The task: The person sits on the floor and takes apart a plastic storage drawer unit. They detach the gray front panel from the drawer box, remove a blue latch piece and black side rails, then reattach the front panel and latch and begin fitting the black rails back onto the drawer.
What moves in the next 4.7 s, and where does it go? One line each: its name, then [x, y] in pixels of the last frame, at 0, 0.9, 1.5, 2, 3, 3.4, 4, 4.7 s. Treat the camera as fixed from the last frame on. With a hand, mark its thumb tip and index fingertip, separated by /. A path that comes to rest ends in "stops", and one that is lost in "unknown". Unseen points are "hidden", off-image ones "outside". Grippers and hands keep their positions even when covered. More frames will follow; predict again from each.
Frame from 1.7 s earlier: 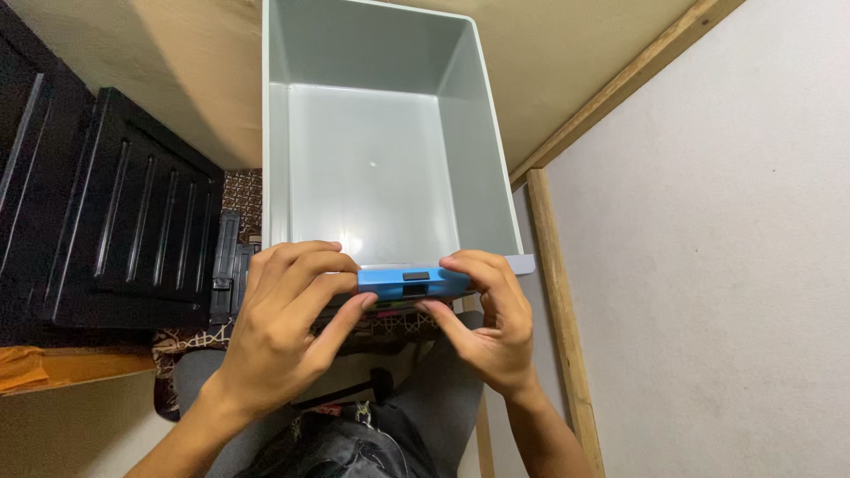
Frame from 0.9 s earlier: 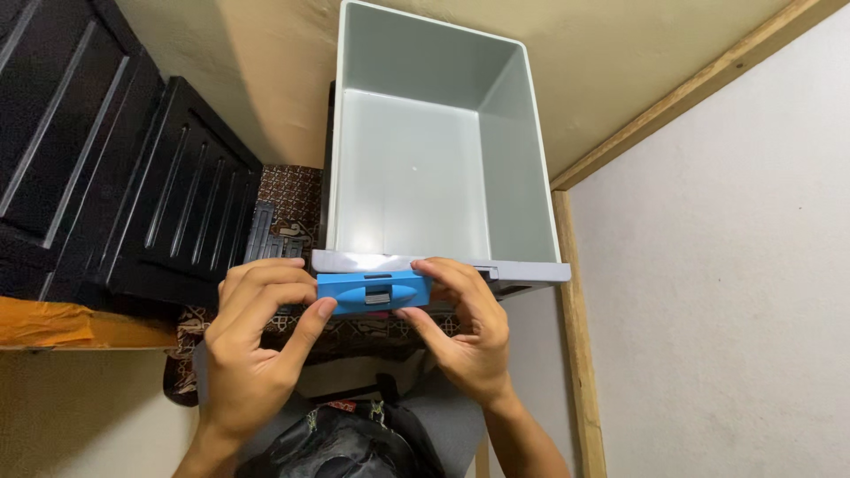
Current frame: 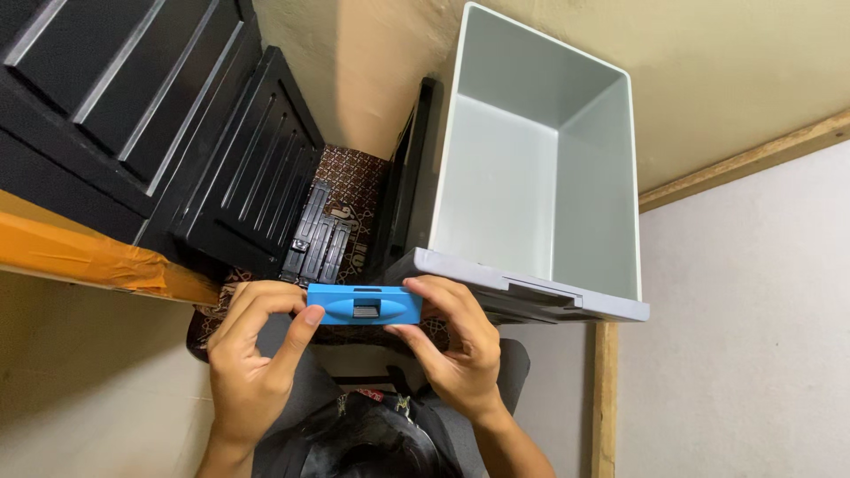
blue plastic latch: [364, 305] [298, 324] [295, 314] [306, 307] [321, 266] [314, 261] [314, 250] [314, 250]
left hand: [317, 307]/[304, 311] [289, 339]/[285, 318] [266, 328]/[267, 313] [282, 326]/[285, 310] [317, 291]/[312, 274] [304, 287]/[307, 275] [348, 277]/[351, 257] [458, 193]/[443, 217]
right hand: [394, 327]/[414, 280] [306, 339]/[293, 301] [312, 332]/[313, 290] [321, 316]/[334, 292] [326, 286]/[330, 274] [319, 286]/[328, 269] [382, 346]/[382, 313] [430, 284]/[469, 252]

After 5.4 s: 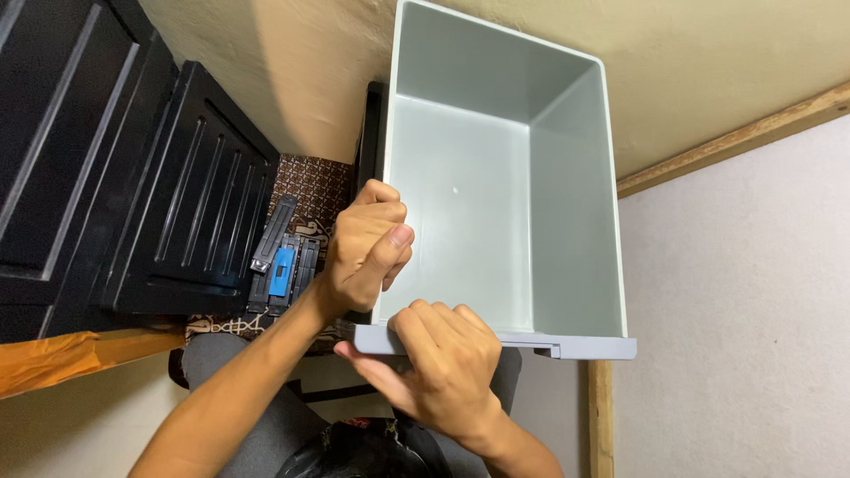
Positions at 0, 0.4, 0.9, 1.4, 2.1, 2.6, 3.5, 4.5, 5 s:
light gray plastic drawer box: [485, 183] [482, 184] [479, 185] [480, 188] [502, 198] [574, 237] [546, 223] [549, 214] [528, 213]
gray drawer front panel: [494, 345] [495, 344] [492, 344] [493, 350] [503, 350] [523, 365] [476, 376] [501, 373] [482, 380]
left hand: [397, 229]/[375, 278] [391, 228]/[374, 278] [389, 227]/[375, 275] [394, 238]/[372, 274] [413, 230]/[387, 277] [551, 404]/[518, 357] [613, 397]/[577, 381] [645, 386]/[621, 353] [641, 387]/[591, 381]
right hand: [339, 356]/[407, 347] [337, 352]/[406, 348] [339, 347]/[407, 348] [339, 364]/[407, 361] [368, 381]/[412, 334] [711, 367]/[679, 362] [627, 300]/[621, 310] [649, 289]/[621, 305] [634, 302]/[619, 321]

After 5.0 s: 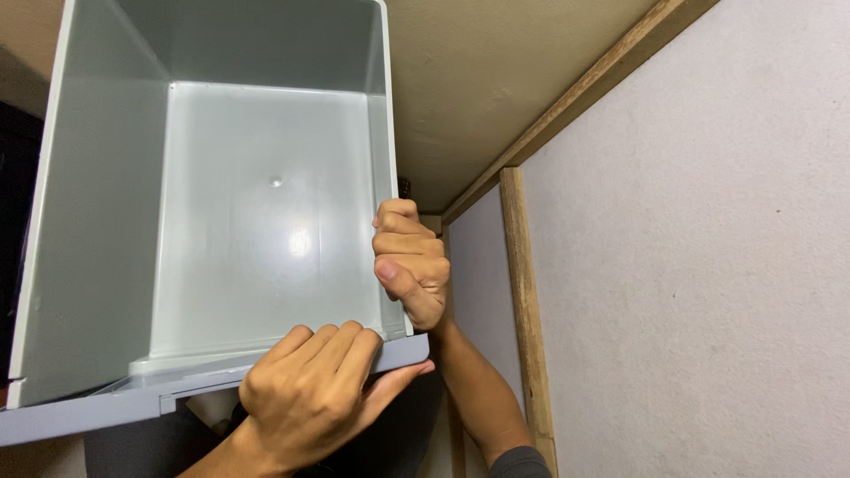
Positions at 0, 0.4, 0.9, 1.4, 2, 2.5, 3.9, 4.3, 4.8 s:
gray drawer front panel: [212, 386] [207, 387] [219, 384] [218, 394] [172, 403] [250, 382] [236, 421] [243, 425] [253, 418]
left hand: [427, 364]/[354, 367] [425, 367]/[355, 366] [425, 387]/[360, 376] [335, 404]/[303, 356] outside/[78, 333] [15, 259]/[68, 320] outside/[41, 319] outside/[41, 314] outside/[53, 309]
right hand: [380, 269]/[399, 290] [375, 272]/[399, 292] [377, 252]/[397, 283] [399, 248]/[384, 284] [122, 464]/[132, 394] [168, 393]/[172, 390] [181, 436]/[187, 450] [194, 441]/[195, 457] [195, 442]/[202, 460]

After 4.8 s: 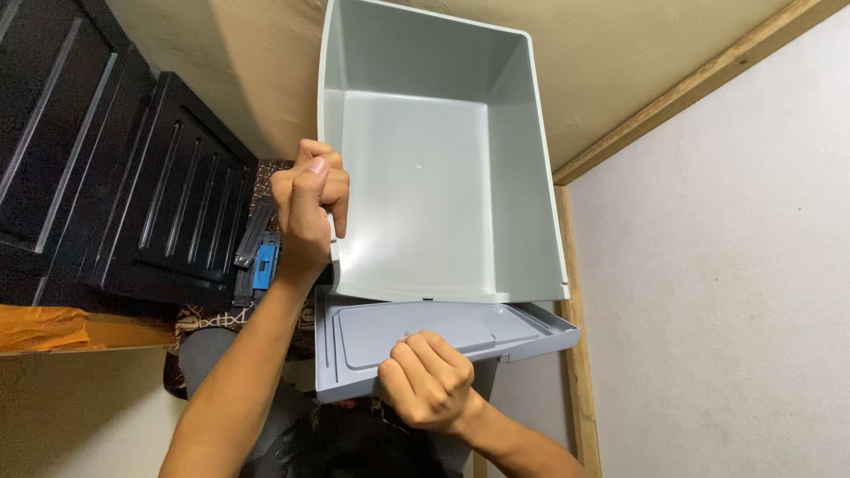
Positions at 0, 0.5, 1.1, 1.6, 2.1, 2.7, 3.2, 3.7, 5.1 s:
light gray plastic drawer box: [433, 162] [430, 163] [426, 166] [429, 169] [430, 168] [434, 167] [441, 169] [441, 115] [489, 172]
gray drawer front panel: [442, 340] [444, 315] [441, 331] [434, 349] [435, 350] [446, 343] [470, 305] [475, 250] [399, 63]
left hand: [313, 164]/[326, 229] [316, 194]/[329, 252] [321, 213]/[314, 256] [315, 211]/[312, 249] [310, 203]/[312, 247] [341, 224]/[332, 261] [317, 201]/[333, 259] [175, 60]/[261, 176] [186, 99]/[267, 127]
right hand: [392, 357]/[403, 370] [390, 318]/[387, 310] [420, 322]/[418, 320] [409, 338]/[410, 332] [408, 340]/[409, 338] [420, 342]/[419, 331] [417, 318]/[448, 276] [547, 266]/[637, 203] outside

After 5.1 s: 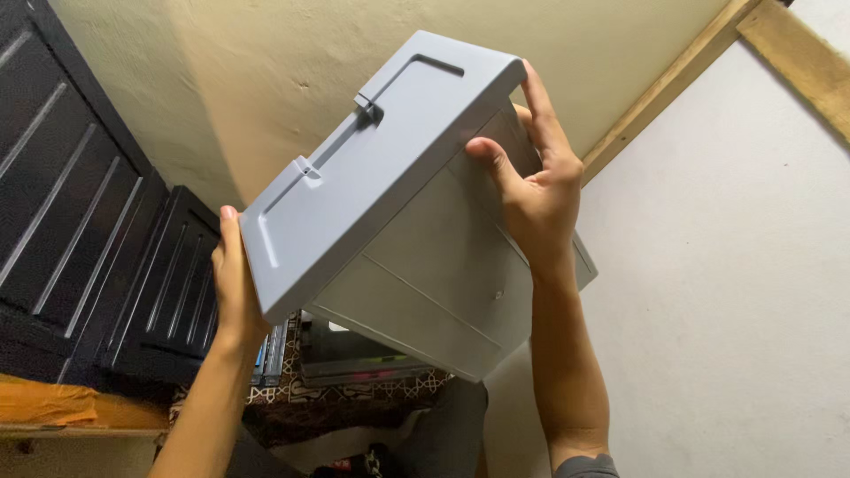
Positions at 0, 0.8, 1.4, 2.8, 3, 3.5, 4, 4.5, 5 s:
light gray plastic drawer box: [445, 252] [428, 265] [416, 270] [414, 241] [414, 237] [409, 232] [418, 237] [409, 228] [409, 230]
gray drawer front panel: [372, 186] [312, 251] [313, 278] [310, 246] [313, 244] [311, 241] [317, 255] [311, 244] [304, 247]
left hand: [220, 214]/[275, 229] [261, 332]/[279, 361] [282, 346]/[291, 391] [332, 339]/[288, 292] [324, 331]/[294, 285] [314, 322]/[290, 283] [304, 364]/[288, 310] [310, 336]/[290, 300] [294, 337]/[296, 299]
right hand: [467, 141]/[532, 68] [339, 175]/[346, 127] [327, 215]/[327, 170] [324, 271]/[324, 220] [328, 273]/[325, 222] [331, 281]/[325, 227] [341, 340]/[328, 239] [358, 337]/[326, 243] [356, 337]/[323, 245]

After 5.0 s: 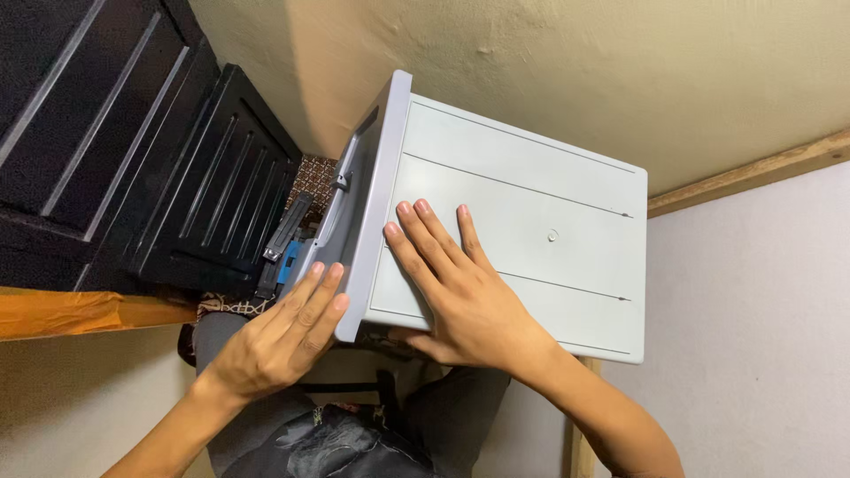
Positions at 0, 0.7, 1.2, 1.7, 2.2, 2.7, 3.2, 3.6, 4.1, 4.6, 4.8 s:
light gray plastic drawer box: [511, 228] [511, 229] [511, 231] [511, 229] [516, 229] [512, 225] [510, 219] [497, 213] [498, 205] [500, 208] [505, 216]
left hand: [330, 320]/[341, 286] [335, 329]/[349, 287] [301, 332]/[352, 293] [350, 344]/[348, 293] [362, 316]/[340, 276] [355, 306]/[337, 267] [362, 326]/[337, 259] [350, 330]/[323, 248] [343, 340]/[326, 254] [346, 342]/[326, 248] [357, 339]/[334, 245]
right hand: [404, 343]/[392, 224] [405, 346]/[391, 227] [407, 347]/[393, 228] [405, 346]/[392, 228] [405, 346]/[394, 227] [404, 339]/[391, 232] [379, 332]/[386, 229] [359, 329]/[377, 235] [367, 329]/[378, 235] [371, 328]/[377, 235] [371, 335]/[377, 239]

